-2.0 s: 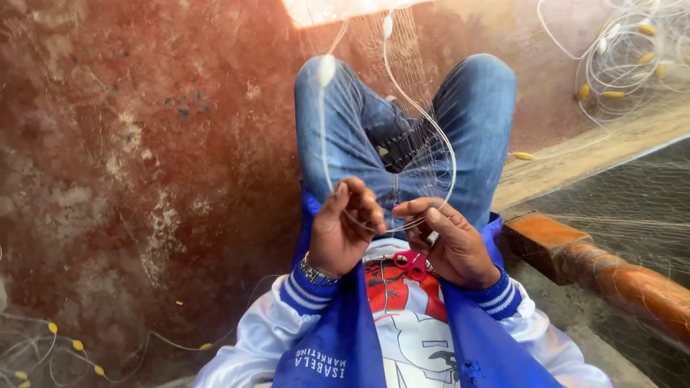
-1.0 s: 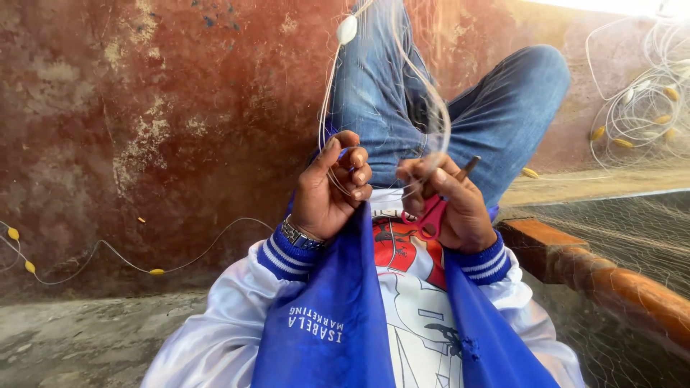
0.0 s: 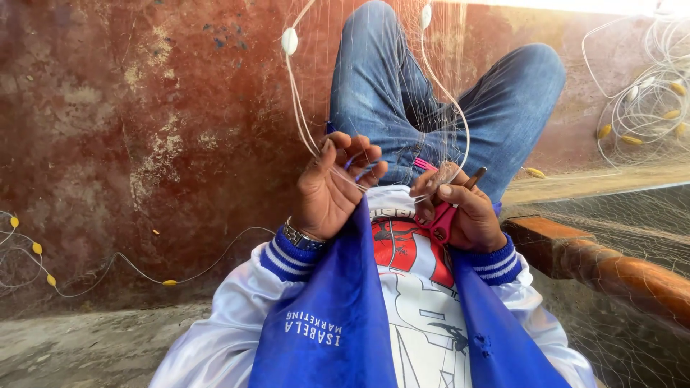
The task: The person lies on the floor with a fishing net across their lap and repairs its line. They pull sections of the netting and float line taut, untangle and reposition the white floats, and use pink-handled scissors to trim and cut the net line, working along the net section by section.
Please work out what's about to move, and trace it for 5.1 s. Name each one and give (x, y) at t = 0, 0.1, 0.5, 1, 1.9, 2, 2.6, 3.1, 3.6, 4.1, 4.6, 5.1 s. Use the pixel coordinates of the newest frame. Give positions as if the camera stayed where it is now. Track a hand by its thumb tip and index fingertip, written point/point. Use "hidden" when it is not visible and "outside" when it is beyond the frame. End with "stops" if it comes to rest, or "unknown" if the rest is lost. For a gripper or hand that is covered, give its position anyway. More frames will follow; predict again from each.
fishing net with white float line: (404, 124) (405, 124) (375, 117) (375, 116) (361, 120) (360, 120) (365, 119) (367, 116) (368, 116) (364, 116) (366, 116) (360, 118)
pink-handled scissors: (447, 212) (447, 212) (440, 213) (426, 196) (414, 186) (414, 184) (417, 186) (408, 176) (411, 175) (416, 175) (415, 180) (409, 184)
left hand: (329, 144)/(346, 141) (331, 149)/(347, 147) (329, 157)/(340, 159) (334, 168)/(343, 173) (324, 161)/(332, 165) (321, 161)/(329, 165) (325, 162)/(334, 170) (327, 165)/(335, 171) (331, 166)/(340, 171) (348, 170)/(338, 154) (353, 170)/(341, 157) (361, 174)/(349, 162)
right hand: (445, 190)/(434, 187) (442, 188)/(432, 184) (446, 188)/(414, 174) (414, 193)/(403, 184) (403, 189)/(400, 184) (402, 189)/(401, 185) (395, 182)/(396, 172) (393, 170)/(391, 158) (393, 166)/(391, 159) (397, 166)/(396, 161) (392, 172)/(394, 167) (387, 180)/(387, 173)

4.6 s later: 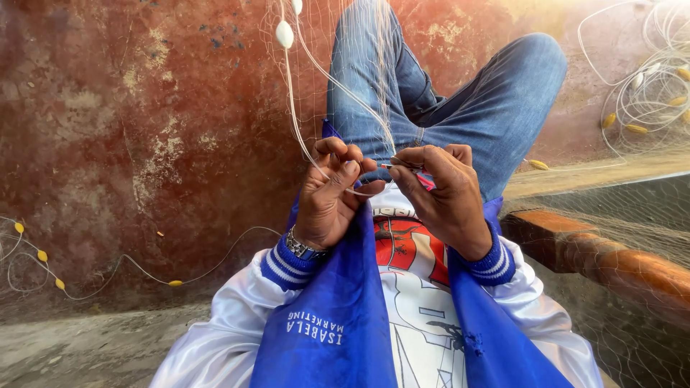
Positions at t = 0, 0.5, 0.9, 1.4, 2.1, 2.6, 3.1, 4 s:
fishing net with white float line: (363, 108) (357, 110) (350, 114) (349, 113) (351, 111) (350, 115) (360, 102) (458, 49)
pink-handled scissors: (415, 175) (409, 179) (403, 176) (407, 176) (407, 172) (406, 174) (481, 176) (602, 181)
left hand: (351, 164)/(339, 151) (359, 168)/(348, 156) (366, 172)/(356, 161) (368, 171)/(359, 160) (363, 166)/(354, 153) (370, 172)/(361, 159) (347, 158)/(338, 141) (388, 7)/outside
right hand: (391, 166)/(393, 162) (386, 175)/(385, 167) (386, 178)/(383, 159) (379, 173)/(374, 161) (387, 176)/(389, 167) (380, 178)/(383, 168) (411, 148)/(402, 144) outside

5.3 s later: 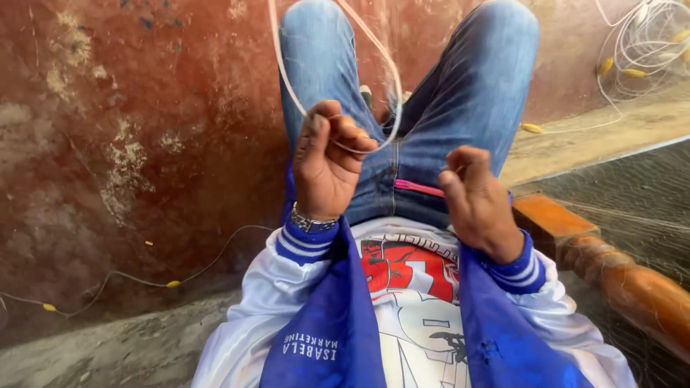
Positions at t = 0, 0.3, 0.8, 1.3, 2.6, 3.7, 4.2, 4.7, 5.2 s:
fishing net with white float line: (383, 102) (378, 98) (382, 100) (382, 104) (370, 109) (427, 133) (426, 136) (415, 120) (415, 124)
pink netting needle: (420, 189) (420, 189) (420, 189) (420, 189) (423, 169) (498, 170) (490, 171) (484, 178) (451, 187)
left hand: (319, 124)/(332, 108) (309, 125)/(321, 111) (312, 126)/(325, 114) (316, 128)/(330, 117) (304, 127)/(314, 118) (336, 134)/(344, 121) (335, 140)/(342, 126) (343, 154)/(337, 133) (358, 167)/(346, 146)
right hand: (443, 177)/(449, 158) (426, 194)/(419, 185) (432, 191)/(430, 182) (414, 177)/(416, 174) (437, 168)/(436, 161) (503, 151)/(492, 147) (491, 154)/(480, 148) (461, 167)/(448, 152) (412, 185)/(416, 164)

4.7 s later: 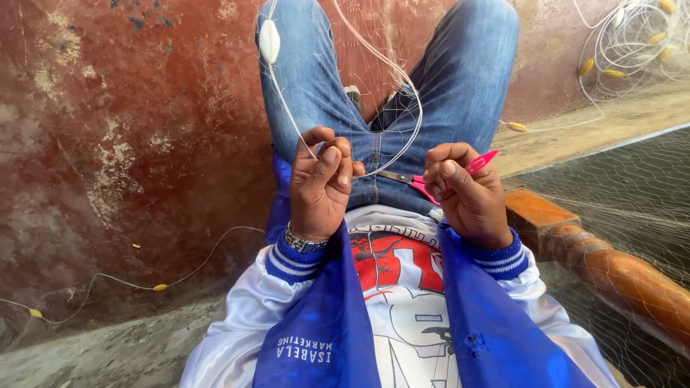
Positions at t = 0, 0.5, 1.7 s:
pink netting needle: (472, 168) (444, 175) (434, 186)
left hand: (333, 152)/(328, 132) (348, 165)/(337, 145) (347, 170)/(330, 168)
right hand: (449, 165)/(437, 150) (402, 183)/(406, 162) (407, 177)/(410, 174)

